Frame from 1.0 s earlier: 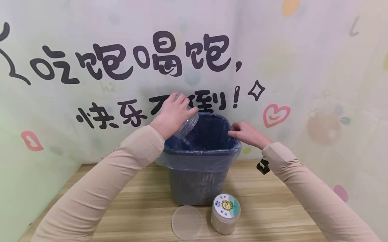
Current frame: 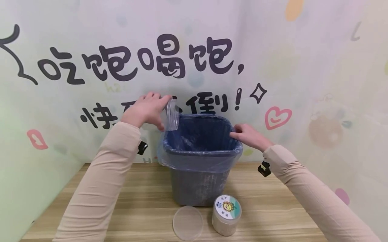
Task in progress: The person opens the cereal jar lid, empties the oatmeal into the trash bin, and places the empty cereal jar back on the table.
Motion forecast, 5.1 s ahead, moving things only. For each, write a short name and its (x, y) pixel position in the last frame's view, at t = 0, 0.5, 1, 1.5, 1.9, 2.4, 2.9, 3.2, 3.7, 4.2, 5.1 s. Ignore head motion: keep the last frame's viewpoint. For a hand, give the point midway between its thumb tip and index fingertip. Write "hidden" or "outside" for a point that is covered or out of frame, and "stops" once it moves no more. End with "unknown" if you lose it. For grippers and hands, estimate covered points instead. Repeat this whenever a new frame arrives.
empty clear plastic jar: (161, 113) (152, 115) (141, 132) (138, 153) (143, 174) (148, 189) (152, 197) (153, 198) (154, 198) (157, 198) (157, 198)
left hand: (167, 114) (156, 113) (143, 128) (141, 150) (143, 168) (146, 185) (149, 193) (149, 194) (146, 195) (146, 191) (182, 201)
right hand: (231, 135) (232, 135) (232, 135) (231, 135) (231, 135) (231, 135) (231, 135) (232, 135) (230, 134) (237, 138) (249, 170)

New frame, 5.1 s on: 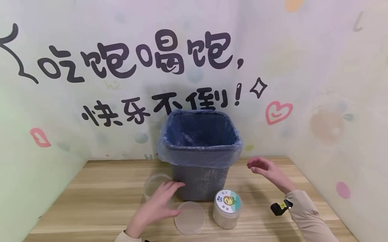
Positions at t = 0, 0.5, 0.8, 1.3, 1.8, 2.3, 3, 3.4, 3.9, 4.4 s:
clear oatmeal jar: (226, 212) (226, 212) (226, 212) (227, 212) (229, 212) (225, 203) (208, 195) (201, 197) (194, 204) (192, 203)
round lid with cartoon label: (228, 201) (228, 201) (228, 201) (230, 201) (234, 202) (234, 198) (221, 192) (214, 193) (205, 202) (203, 201)
left hand: (182, 197) (194, 199) (206, 203) (224, 209) (229, 207) (227, 200) (215, 195) (208, 197) (200, 205) (197, 203)
right hand: (249, 166) (250, 172) (250, 172) (248, 173) (248, 173) (239, 177) (218, 185) (211, 188) (200, 200) (204, 191)

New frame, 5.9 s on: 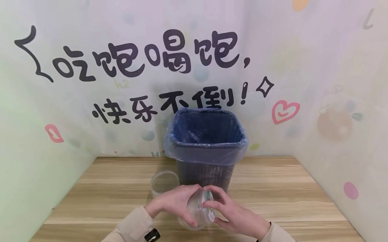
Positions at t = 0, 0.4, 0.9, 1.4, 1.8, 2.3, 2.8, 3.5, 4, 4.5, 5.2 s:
clear oatmeal jar: (195, 208) (197, 206) (195, 207) (192, 207) (191, 209) (189, 207) (175, 195) (163, 183) (147, 166) (148, 141) (159, 114)
round lid with cartoon label: (209, 206) (211, 204) (216, 204) (228, 213) (236, 211) (238, 204) (243, 205) stops
left hand: (200, 209) (202, 207) (198, 207) (193, 207) (191, 209) (190, 207) (178, 196) (165, 181) (151, 164) (150, 135) (160, 109)
right hand: (208, 212) (208, 197) (211, 203) (224, 215) (231, 214) (235, 204) (243, 170) (239, 120) (236, 128) stops

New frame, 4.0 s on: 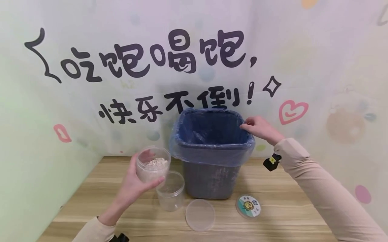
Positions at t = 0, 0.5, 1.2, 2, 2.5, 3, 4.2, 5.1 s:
clear oatmeal jar: (152, 167) (153, 141) (164, 114) (168, 113) (170, 115) stops
left hand: (156, 164) (155, 136) (165, 109) (170, 113) (172, 113) (173, 113) (178, 113) (176, 114)

